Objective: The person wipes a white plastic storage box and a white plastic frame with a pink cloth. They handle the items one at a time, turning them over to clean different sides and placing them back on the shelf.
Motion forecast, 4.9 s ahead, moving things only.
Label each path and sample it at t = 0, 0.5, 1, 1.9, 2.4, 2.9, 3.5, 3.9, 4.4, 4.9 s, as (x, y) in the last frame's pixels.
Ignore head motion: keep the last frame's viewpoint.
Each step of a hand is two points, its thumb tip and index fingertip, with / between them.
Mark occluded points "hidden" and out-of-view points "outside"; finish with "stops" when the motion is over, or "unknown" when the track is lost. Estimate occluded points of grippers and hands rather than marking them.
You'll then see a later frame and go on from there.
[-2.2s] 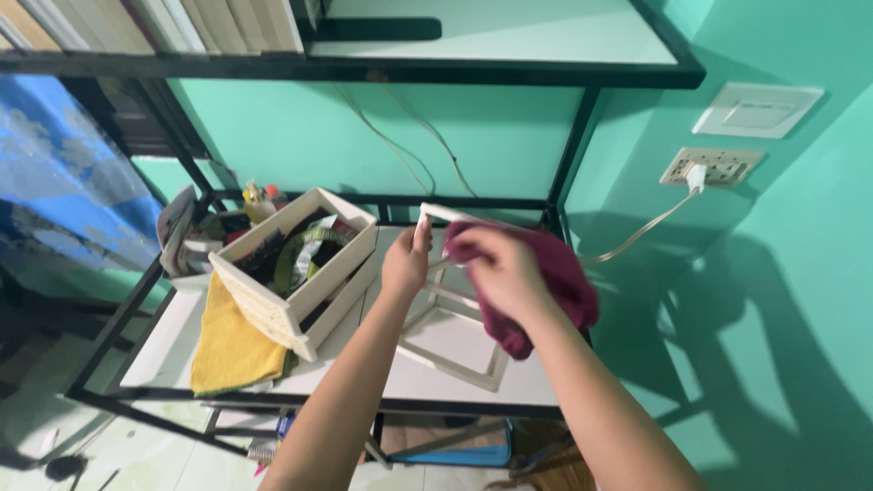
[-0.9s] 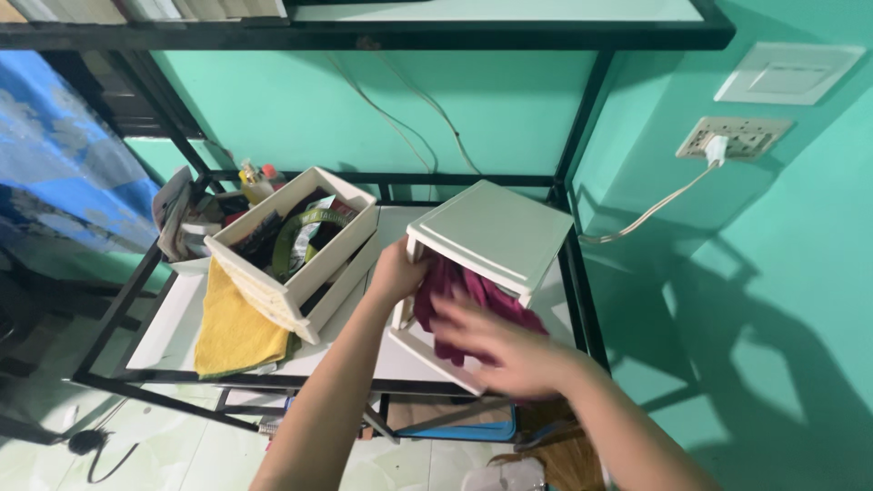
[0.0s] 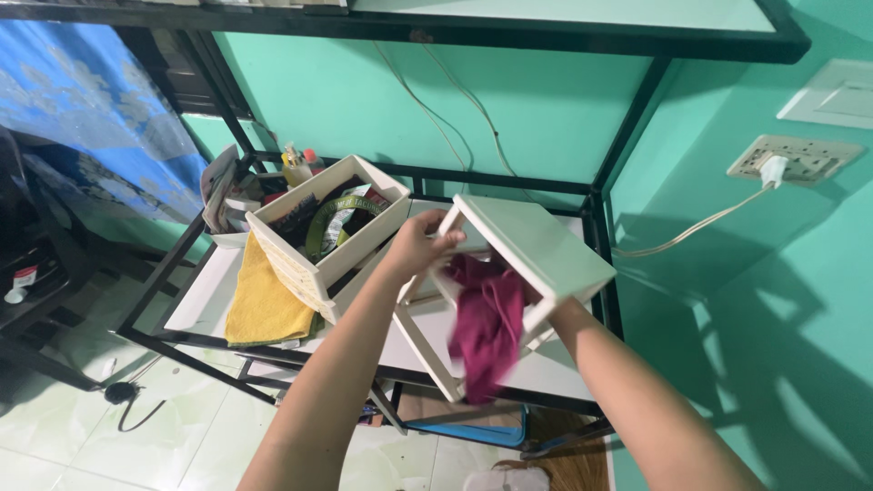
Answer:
dark pink cloth: (487, 316) (484, 303) (476, 316) (480, 298) (477, 306) (485, 313) (481, 317) (473, 307) (483, 299) (500, 301)
left hand: (464, 235)/(456, 221) (471, 222)/(456, 235) (475, 218)/(459, 232) (479, 212)/(465, 218) (475, 216)/(465, 222) (464, 219)/(456, 225) (466, 223)/(456, 226) (459, 225)/(455, 225) (460, 222)/(456, 223) (464, 217)/(461, 223)
right hand: (485, 267)/(488, 234) (476, 268)/(467, 248) (482, 270)/(461, 249) (484, 264)/(481, 241) (483, 265)/(473, 248) (498, 268)/(488, 249) (509, 268)/(487, 250) (496, 266)/(475, 246) (480, 252)/(481, 235) (541, 244)/(537, 239)

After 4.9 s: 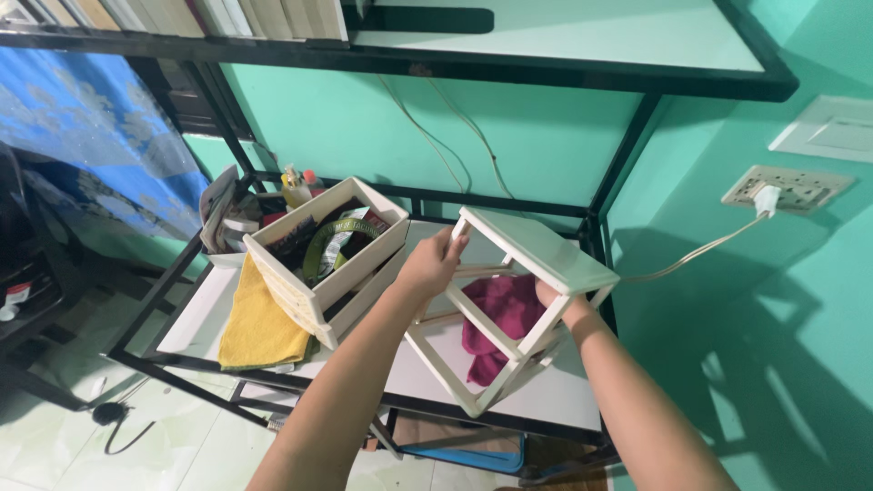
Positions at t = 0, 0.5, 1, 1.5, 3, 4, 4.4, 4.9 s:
white plastic drawer frame: (510, 303) (515, 301) (515, 297) (515, 292) (533, 293) (531, 287) (533, 298) (537, 299)
dark pink cloth: (499, 321) (484, 330) (478, 325) (489, 315) (513, 318) (486, 307) (480, 323) (482, 319)
left hand: (464, 238)/(460, 244) (465, 233)/(458, 242) (461, 231)/(456, 238) (464, 227)/(460, 237) (503, 226)/(492, 232) (476, 227)/(482, 234) (467, 229)/(476, 235) (478, 226)/(493, 243)
right hand: (540, 264)/(536, 259) (478, 289)/(479, 278) (470, 284)/(463, 274) (502, 276)/(488, 262) (546, 261)/(544, 251) (489, 270)/(490, 257) (483, 280)/(468, 255) (491, 257)/(489, 244)

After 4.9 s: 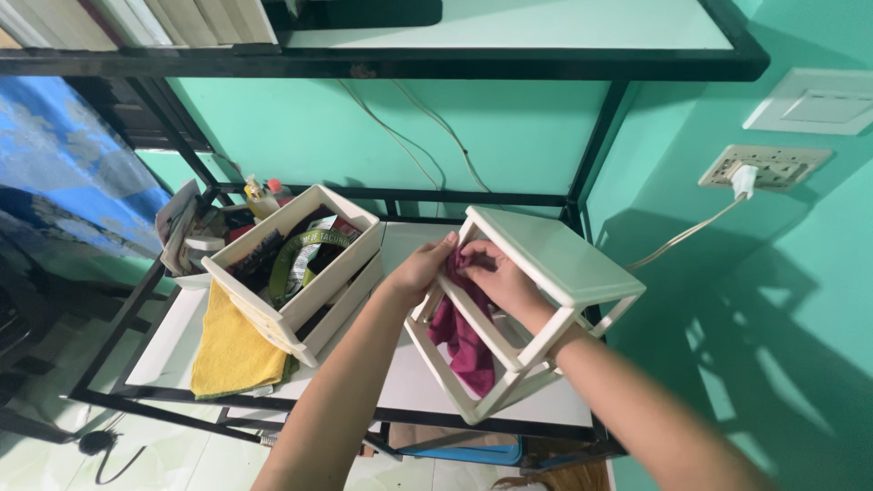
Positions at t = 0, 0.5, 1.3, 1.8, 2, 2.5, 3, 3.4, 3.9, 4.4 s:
white plastic drawer frame: (518, 303) (517, 305) (510, 312) (446, 305) (428, 285) (441, 269) (442, 270) (451, 269) (455, 258) (455, 255)
dark pink cloth: (462, 331) (466, 324) (458, 337) (428, 326) (451, 310) (598, 216) (545, 338) (485, 365) (487, 350) (465, 365)
left hand: (451, 233)/(469, 247) (450, 230)/(468, 250) (426, 242)/(446, 260) (388, 243)/(391, 247) (372, 237)/(377, 237) (360, 249)/(373, 249) (356, 253)/(377, 255) (396, 256)/(398, 254) (405, 259)/(402, 257) (411, 261)/(403, 253)
right hand: (466, 265)/(464, 251) (467, 252)/(470, 243) (432, 281)/(435, 271) (464, 262)/(461, 258) (510, 255)/(495, 249) (691, 197)/(678, 174) (582, 262)/(587, 248) (447, 322)/(449, 318) (426, 328)/(434, 314) (428, 335)/(436, 316)

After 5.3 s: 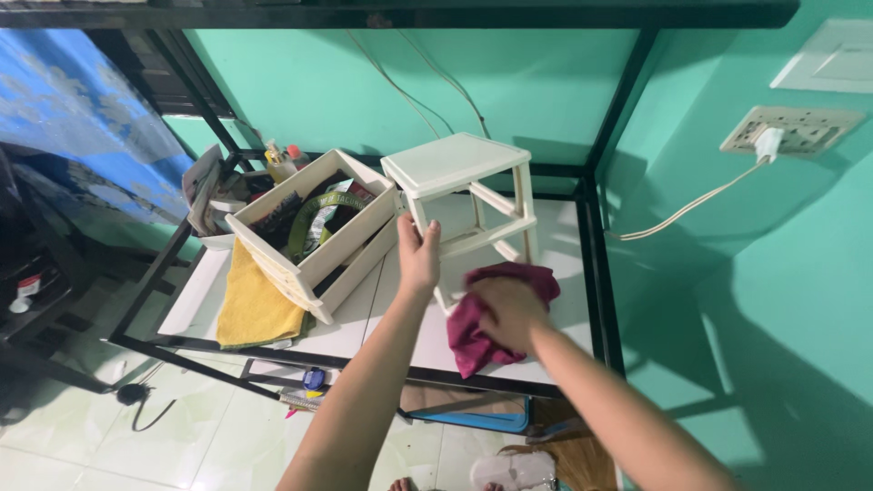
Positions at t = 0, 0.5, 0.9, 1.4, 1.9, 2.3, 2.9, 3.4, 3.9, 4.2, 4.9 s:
white plastic drawer frame: (464, 218) (444, 228) (429, 245) (479, 274) (484, 269) (488, 267) (497, 263) (495, 265) (501, 266) (495, 265) (452, 219)
dark pink cloth: (494, 316) (521, 319) (530, 298) (483, 362) (497, 345) (515, 344) (523, 341) (534, 341) (524, 353) (520, 355) (529, 296)
left hand: (432, 222)/(425, 216) (397, 239)/(396, 228) (357, 237)/(378, 242) (396, 233)/(415, 247) (397, 223)/(415, 246) (402, 219)/(419, 242) (413, 217)/(427, 240) (415, 214)/(431, 241) (425, 211)/(436, 241) (435, 210)/(442, 234) (387, 187)/(393, 197)
right hand: (488, 310)/(475, 285) (553, 292)/(550, 268) (548, 279)/(547, 252) (418, 333)/(399, 315) (440, 315)/(425, 312) (427, 313)/(422, 312) (439, 315)/(430, 312) (456, 316)/(442, 310) (478, 278)/(484, 297) (503, 284)/(498, 295) (590, 268)/(582, 258)

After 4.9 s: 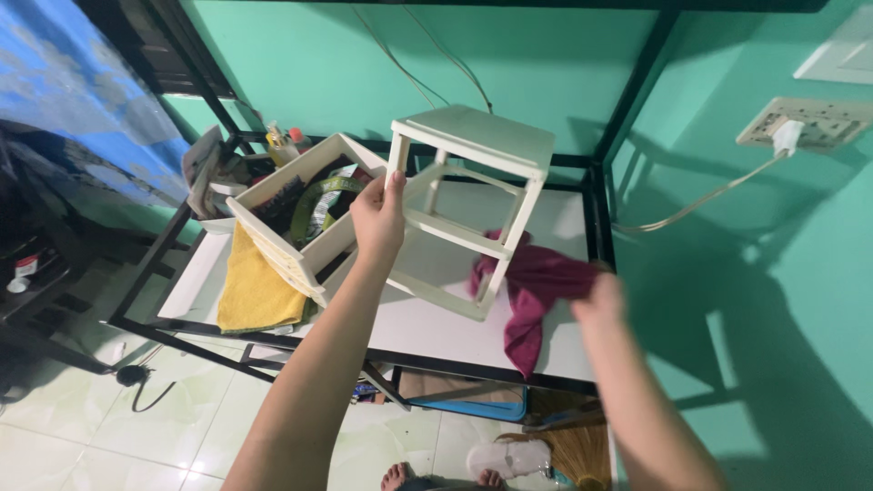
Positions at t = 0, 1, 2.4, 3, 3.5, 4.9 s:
white plastic drawer frame: (464, 207) (481, 224) (476, 235) (474, 232) (497, 223) (469, 227)
dark pink cloth: (535, 289) (534, 316) (532, 322) (535, 315) (536, 313) (558, 279)
left hand: (400, 173)/(404, 183) (428, 206)/(423, 203) (431, 191)/(427, 187) (438, 186)/(435, 179) (466, 173)/(452, 176) (516, 291)/(495, 258)
right hand: (598, 263)/(590, 253) (480, 355)/(475, 325) (499, 296)/(491, 273) (524, 254)/(521, 242) (539, 261)/(539, 239) (542, 301)/(534, 286)

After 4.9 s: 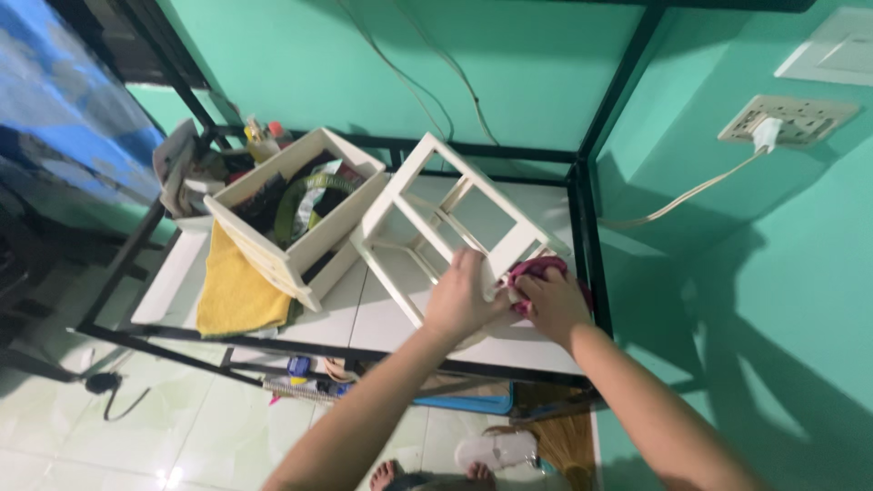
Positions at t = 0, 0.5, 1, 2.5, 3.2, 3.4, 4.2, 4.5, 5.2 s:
white plastic drawer frame: (453, 232) (450, 224) (453, 223) (442, 232) (453, 258) (453, 258) (449, 276) (456, 274) (445, 290)
dark pink cloth: (543, 280) (545, 283) (538, 282) (521, 303) (511, 297) (490, 290) (445, 284) (447, 277) (451, 289)
left hand: (503, 295)/(481, 262) (503, 278)/(477, 245) (501, 271)/(478, 244) (492, 272)/(475, 246) (465, 319)/(467, 292) (450, 285)/(455, 281) (441, 257)/(427, 251) (433, 269)/(422, 261) (445, 254)/(444, 239)
right hand: (528, 302)/(520, 287) (519, 288)/(512, 268) (523, 283)/(514, 266) (525, 292)/(489, 286) (506, 293)/(485, 290) (506, 290)/(491, 290) (519, 300)/(501, 298) (518, 306)/(502, 307) (487, 275)/(451, 229)

